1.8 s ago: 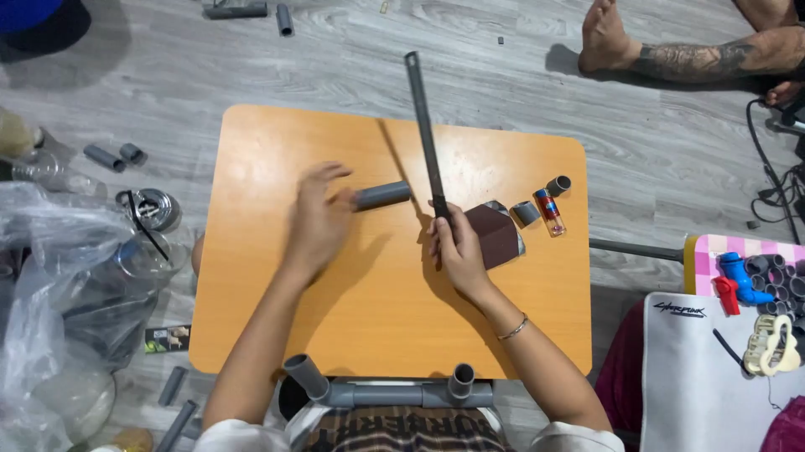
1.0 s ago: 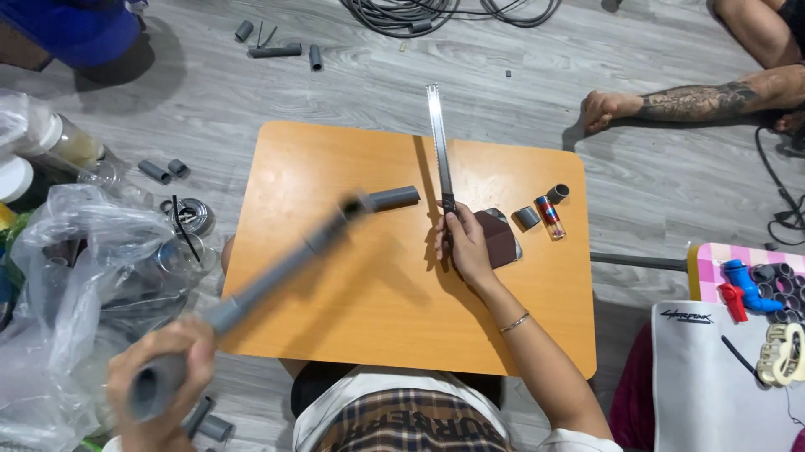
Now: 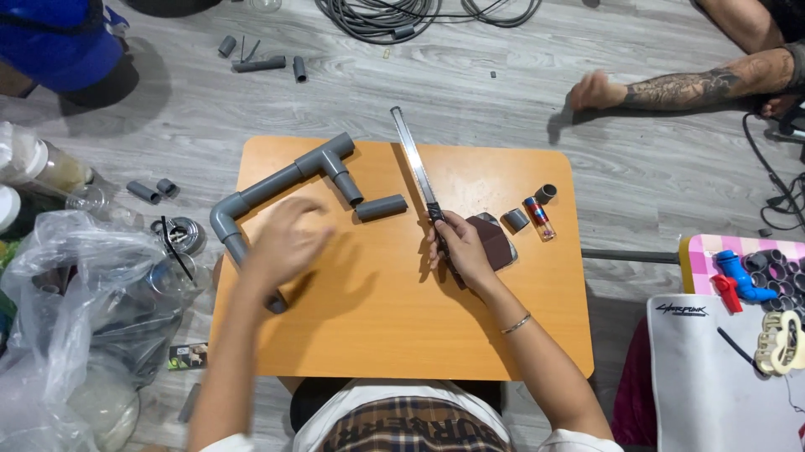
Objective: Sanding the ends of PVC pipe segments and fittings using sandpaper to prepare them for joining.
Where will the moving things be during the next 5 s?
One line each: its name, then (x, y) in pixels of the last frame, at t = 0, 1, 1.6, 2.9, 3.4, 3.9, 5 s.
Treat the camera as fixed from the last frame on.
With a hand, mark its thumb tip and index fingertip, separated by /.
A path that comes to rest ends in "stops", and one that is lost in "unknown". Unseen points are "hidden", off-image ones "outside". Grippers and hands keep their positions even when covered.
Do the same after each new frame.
long metal blade with black handle: (424, 186) (463, 156) (465, 186) stops
folded dark red sandpaper: (492, 244) (492, 244) (466, 257) (446, 269) (452, 255) (463, 247) (436, 236)
short grey PVC pipe piece: (514, 220) (514, 220) (516, 213) (393, 221) (434, 277) (434, 252) (391, 245)
longer grey PVC pipe segment: (380, 208) (399, 209) stops
left hand: (330, 231)/(324, 210) (394, 222)/(400, 202) (456, 305)/(464, 249) (404, 220)/(388, 211) (453, 302)/(455, 278) (449, 268)/(448, 248) (404, 255)/(418, 227)
right hand: (437, 223)/(425, 213) (458, 227)/(452, 212) (495, 226)/(495, 216) (445, 318)/(433, 231) (444, 283)/(449, 206) (476, 233)/(473, 232) (459, 224)/(463, 195)

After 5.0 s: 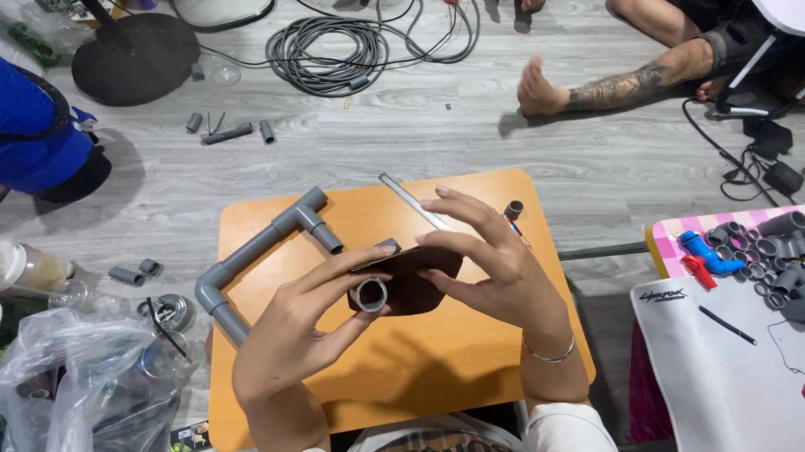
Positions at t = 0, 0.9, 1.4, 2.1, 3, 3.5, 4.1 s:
folded dark red sandpaper: (413, 276) (415, 303) (391, 259) (383, 257) (380, 268) (393, 284) (427, 271)
short grey PVC pipe piece: (370, 295) (386, 306) (333, 272) (320, 277) (319, 295) (336, 317) (367, 278)
left hand: (380, 305)/(389, 276) (383, 320)/(394, 282) (357, 280)/(345, 250) (345, 282)/(327, 250) (348, 295)/(327, 275) (361, 319)/(345, 290) (389, 302)/(395, 274)
right hand: (428, 265)/(424, 239) (431, 307)/(449, 297) (441, 255)/(464, 216) (464, 255)/(432, 251) (439, 285)/(428, 271) (434, 282)/(486, 241) (454, 289)/(436, 281)

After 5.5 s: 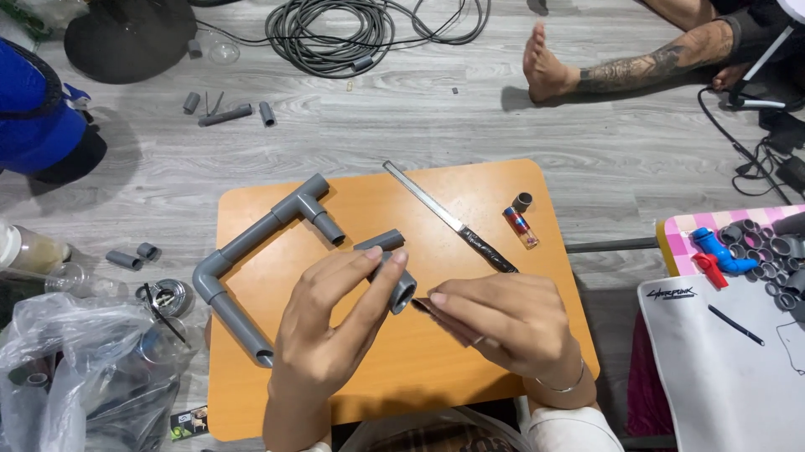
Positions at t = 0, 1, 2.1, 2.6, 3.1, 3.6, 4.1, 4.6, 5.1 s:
folded dark red sandpaper: (453, 321) (466, 308) (482, 315) (466, 310) (456, 308) (482, 293) (461, 315) (466, 329) (468, 307)
short grey PVC pipe piece: (399, 290) (410, 274) (401, 268) (405, 275) (407, 272) (412, 283) (415, 280) (409, 286) (413, 289)
left hand: (386, 276)/(397, 255) (406, 258)/(411, 257) (395, 249)/(411, 244) (410, 262)/(421, 262) (397, 258)/(416, 254) (408, 266)/(420, 263) (408, 275)/(410, 253) (426, 288)/(403, 256) (398, 285)/(413, 261)
right hand: (469, 321)/(442, 297) (454, 311)/(458, 287) (469, 314)/(476, 296) (451, 313)/(458, 293) (442, 312)/(451, 296) (465, 296)/(487, 276) (448, 320)/(459, 295) (453, 333)/(461, 309) (453, 308)/(464, 287)

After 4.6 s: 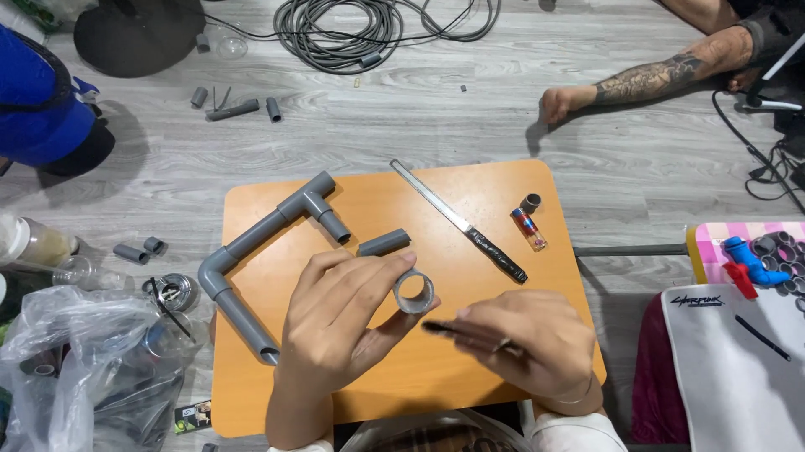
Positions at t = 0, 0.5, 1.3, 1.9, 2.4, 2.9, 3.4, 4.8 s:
folded dark red sandpaper: (472, 336) (473, 314) (464, 318) (459, 314) (500, 311) (479, 330) (453, 326) (460, 306)
short grey PVC pipe piece: (414, 291) (418, 294) (425, 300) (416, 292) (409, 275) (419, 283) (412, 272) (397, 276)
left hand: (431, 294)/(409, 261) (403, 290)/(418, 266) (403, 293)/(433, 284) (398, 288)/(426, 272) (391, 275)/(417, 260) (408, 271)/(425, 266) (411, 265)/(424, 262) (387, 269)/(408, 265)
right hand: (458, 340)/(467, 315) (459, 314)/(470, 293) (466, 319)/(455, 306) (486, 301)/(462, 291) (479, 305)/(488, 284) (463, 321)/(465, 306) (453, 330)/(451, 312) (443, 307)/(450, 292)

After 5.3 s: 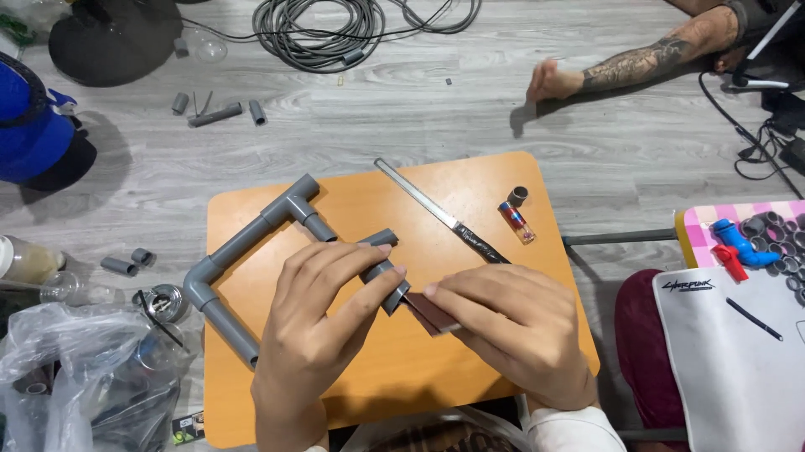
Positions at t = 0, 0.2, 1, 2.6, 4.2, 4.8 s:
folded dark red sandpaper: (434, 313) (482, 300) (426, 317) (435, 362) hidden (578, 377)
short grey PVC pipe piece: (387, 286) (380, 286) (380, 296) (398, 327) (389, 305) (387, 325)
left hand: (374, 283)/(396, 273) (369, 280)/(386, 270) (372, 295)/(377, 283) (408, 352)/(425, 308) (400, 320)/(395, 280) (406, 372)/(402, 310)
right hand: (425, 309)/(429, 293) (465, 295)/(480, 273) (423, 315)/(426, 297) (441, 344)/(421, 328) unknown

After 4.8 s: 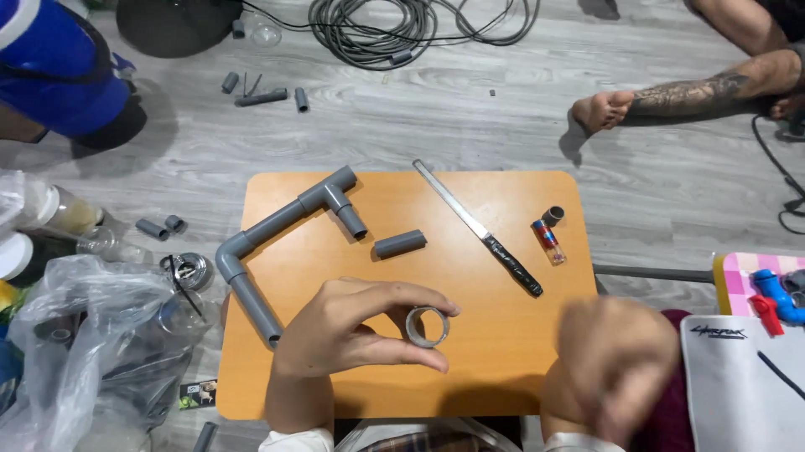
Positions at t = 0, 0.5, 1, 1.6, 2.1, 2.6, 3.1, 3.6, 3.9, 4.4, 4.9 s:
folded dark red sandpaper: (616, 408) (477, 340) (488, 344) (479, 371) (476, 357) (484, 344) (474, 358) (471, 362) (470, 345) (479, 364) (485, 346)
short grey PVC pipe piece: (426, 325) (426, 325) (436, 332) (444, 353) (430, 344) (438, 341) (434, 332) (434, 334) (438, 331) (453, 347) (462, 344)
left hand: (439, 375)/(444, 313) (452, 361)/(449, 307) (462, 367)/(461, 303) (457, 400)/(471, 343) (467, 387)/(457, 322) (465, 387)/(461, 322) (463, 379)/(455, 319) (462, 378)/(458, 319) (469, 363)/(463, 316) (476, 396)/(479, 336) (485, 386)/(481, 321)
right hand: (534, 361)/(550, 384) (469, 338)/(493, 310) (484, 339)/(504, 320) (474, 371)/(485, 349) (483, 342)/(500, 332) (489, 334)/(504, 326) (497, 354)/(491, 335) (497, 369)/(493, 350) (488, 336)/(498, 333) (492, 351)/(495, 334) (500, 330)/(513, 319)

